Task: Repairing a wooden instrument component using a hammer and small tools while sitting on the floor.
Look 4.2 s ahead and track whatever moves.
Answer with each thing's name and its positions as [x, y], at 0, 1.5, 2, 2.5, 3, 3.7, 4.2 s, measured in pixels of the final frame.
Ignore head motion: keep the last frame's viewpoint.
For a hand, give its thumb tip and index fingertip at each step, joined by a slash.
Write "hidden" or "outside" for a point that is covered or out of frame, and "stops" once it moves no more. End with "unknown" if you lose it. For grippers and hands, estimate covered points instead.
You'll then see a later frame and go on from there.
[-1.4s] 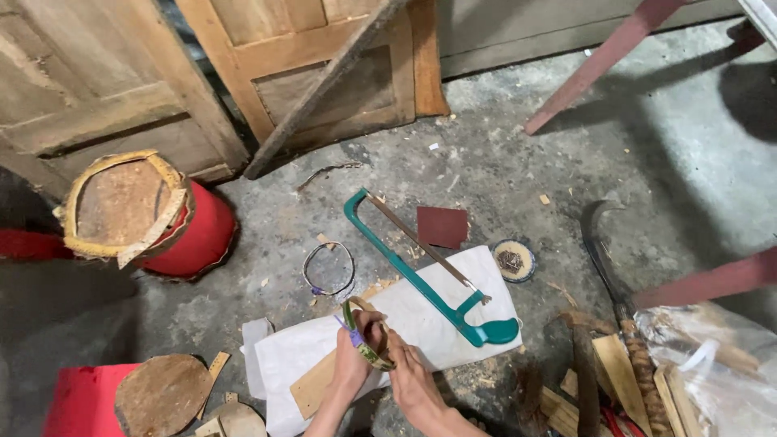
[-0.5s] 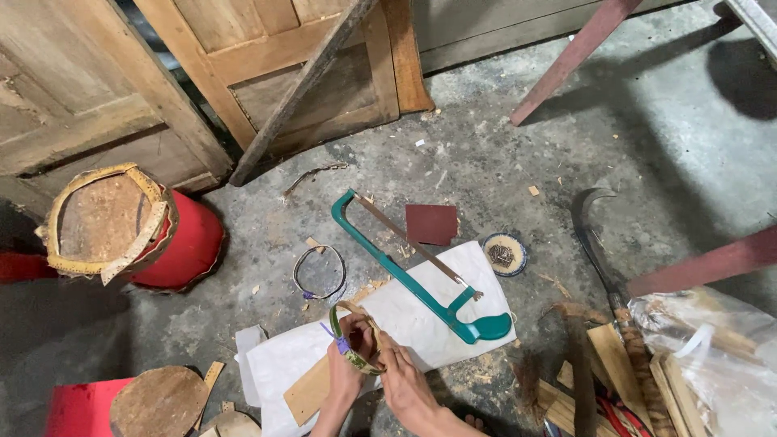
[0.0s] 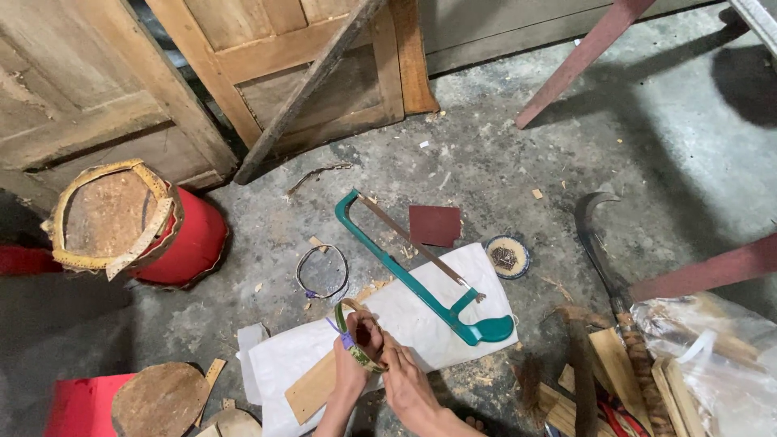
wooden slat with attached bamboo hoop: [351, 346] [351, 350] [351, 348] [366, 335] [366, 333] stops
left hand: [375, 332]/[371, 320] [368, 331]/[363, 334] [368, 331]/[371, 339] [369, 338]/[367, 346] [369, 336]/[368, 342] stops
right hand: [384, 370]/[384, 335] [385, 374]/[382, 336] [385, 375]/[381, 334] [383, 360]/[383, 334] [382, 368]/[381, 333] [571, 382]/[577, 367] [575, 373]/[595, 361]

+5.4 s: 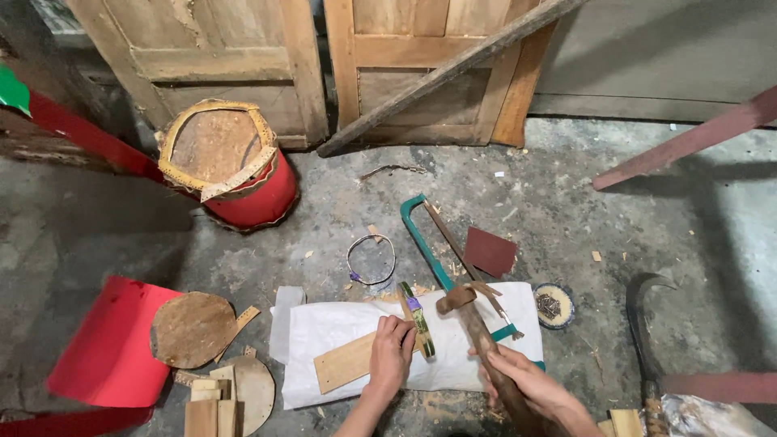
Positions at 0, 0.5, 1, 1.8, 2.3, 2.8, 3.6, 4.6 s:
claw hammer with wooden handle: [482, 344] [465, 353] [462, 351] [461, 353] [464, 354] [461, 354] [460, 340] [459, 345]
right hand: [486, 354]/[466, 351] [466, 371]/[464, 358] [462, 369]/[457, 354] [461, 375]/[460, 350] [463, 372]/[465, 348] [459, 369]/[453, 352] [450, 357]/[451, 346] [446, 364]/[445, 357]

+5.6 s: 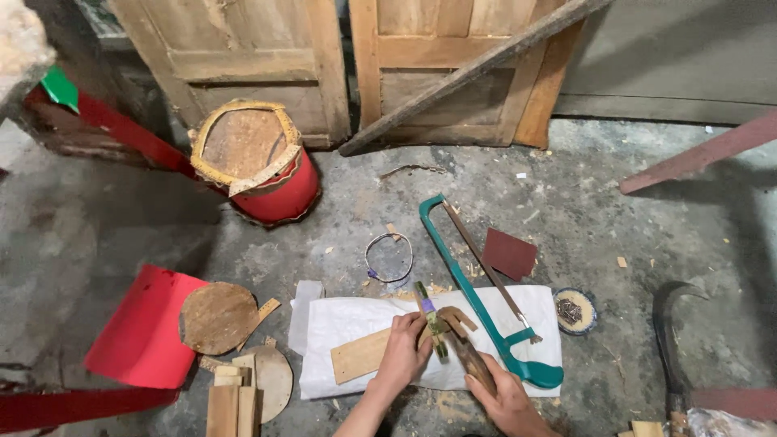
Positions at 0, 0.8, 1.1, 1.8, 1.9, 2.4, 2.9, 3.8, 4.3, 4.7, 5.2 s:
right hand: [466, 375]/[464, 361] [470, 376]/[472, 362] [477, 378]/[479, 367] [474, 372]/[474, 357] [474, 368]/[474, 351] [470, 365]/[475, 345] [469, 371]/[471, 350] [465, 376]/[466, 359] [471, 369]/[472, 352] [473, 373]/[474, 353] [462, 377]/[461, 358]

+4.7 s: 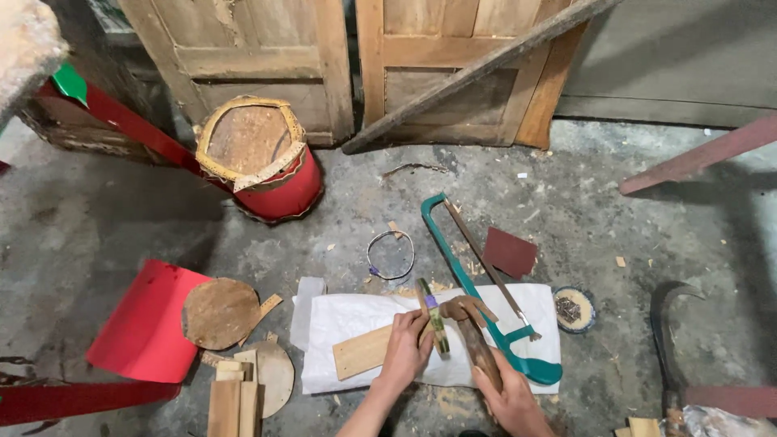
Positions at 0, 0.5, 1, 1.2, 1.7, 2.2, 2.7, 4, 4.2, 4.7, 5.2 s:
wooden slat with attached bamboo hoop: [431, 327] [430, 325] [431, 326] [429, 324] [427, 327] [416, 331] [419, 325] stops
claw hammer with wooden handle: [477, 346] [468, 356] [472, 358] [469, 356] [489, 366] [499, 373] [506, 371] [477, 368] [477, 377] [470, 381] [466, 379]
left hand: [431, 332]/[429, 313] [430, 332]/[431, 315] [431, 330]/[430, 313] [430, 331]/[431, 315] [423, 337]/[426, 315] [402, 361]/[400, 328] [401, 349]/[407, 316] [436, 358]/[421, 342] [423, 368]/[421, 342] [419, 365]/[422, 342] [416, 369]/[419, 352]
right hand: [475, 369]/[476, 350] [463, 373]/[462, 355] [470, 381]/[478, 360] [467, 375]/[465, 357] [487, 388]/[493, 363] [495, 392]/[504, 369] [503, 391]/[508, 365] [473, 386]/[471, 364] [474, 398]/[471, 371] [468, 400]/[470, 378] [461, 394]/[457, 380]

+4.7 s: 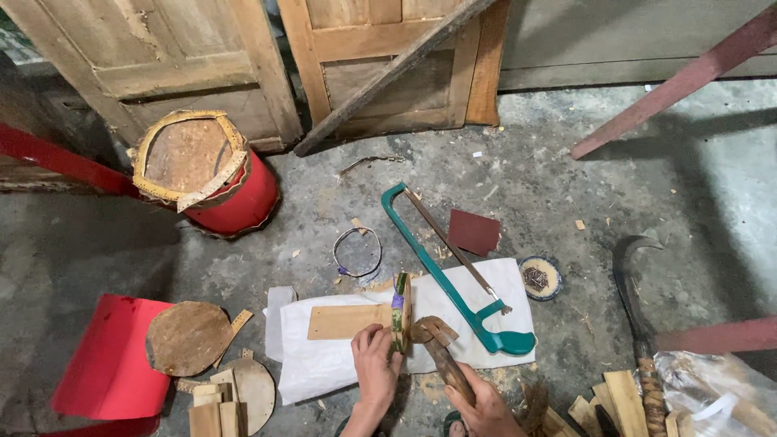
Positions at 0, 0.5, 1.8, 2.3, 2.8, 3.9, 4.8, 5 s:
wooden slat with attached bamboo hoop: [386, 318] [386, 317] [386, 317] [384, 317] [385, 317] [385, 317] [415, 321] [415, 328]
claw hammer with wooden handle: [447, 364] [441, 362] [448, 356] [439, 353] [451, 346] [491, 380] [446, 346] [442, 348]
left hand: [396, 356]/[395, 334] [394, 361]/[394, 344] [398, 353]/[396, 342] [396, 355]/[396, 340] [393, 352]/[397, 341] [352, 340]/[355, 300] [414, 376]/[402, 380] [414, 371]/[418, 374]
right hand: [446, 383]/[447, 361] [437, 379]/[434, 365] [451, 381]/[447, 350] [439, 370]/[438, 341] [452, 368]/[451, 343] [488, 405]/[492, 385] [444, 368]/[453, 337] [439, 368]/[446, 337]

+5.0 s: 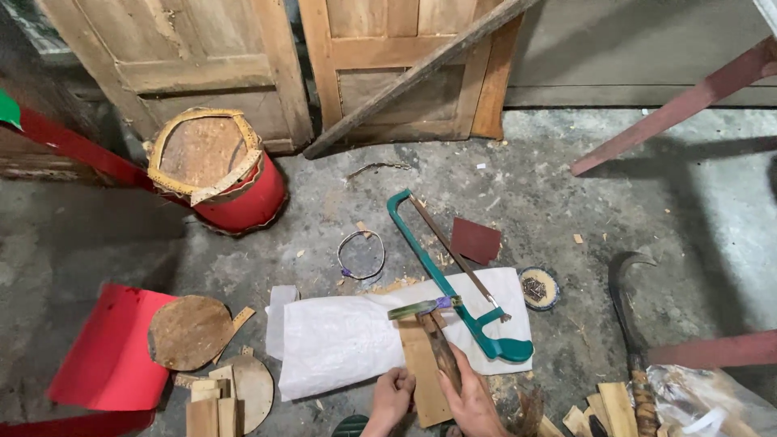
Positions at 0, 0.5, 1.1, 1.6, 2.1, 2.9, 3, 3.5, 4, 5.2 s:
claw hammer with wooden handle: [443, 352] [442, 349] [437, 343] stops
left hand: [412, 375]/[416, 379] [401, 344]/[389, 341] [394, 323]/[390, 310] [394, 320]/[397, 309] [396, 319]/[400, 312] [398, 319]/[400, 315] [398, 318]/[399, 313] [400, 320]/[399, 312] [400, 319]/[398, 311] [399, 319]/[381, 318]
right hand: [440, 372]/[447, 342] [439, 366]/[442, 337] [436, 364]/[438, 335] [438, 358]/[445, 330] [434, 357]/[438, 328] [432, 357]/[435, 328] [432, 356]/[434, 329] [429, 357]/[431, 328] [437, 357]/[437, 332] [430, 356]/[434, 326]

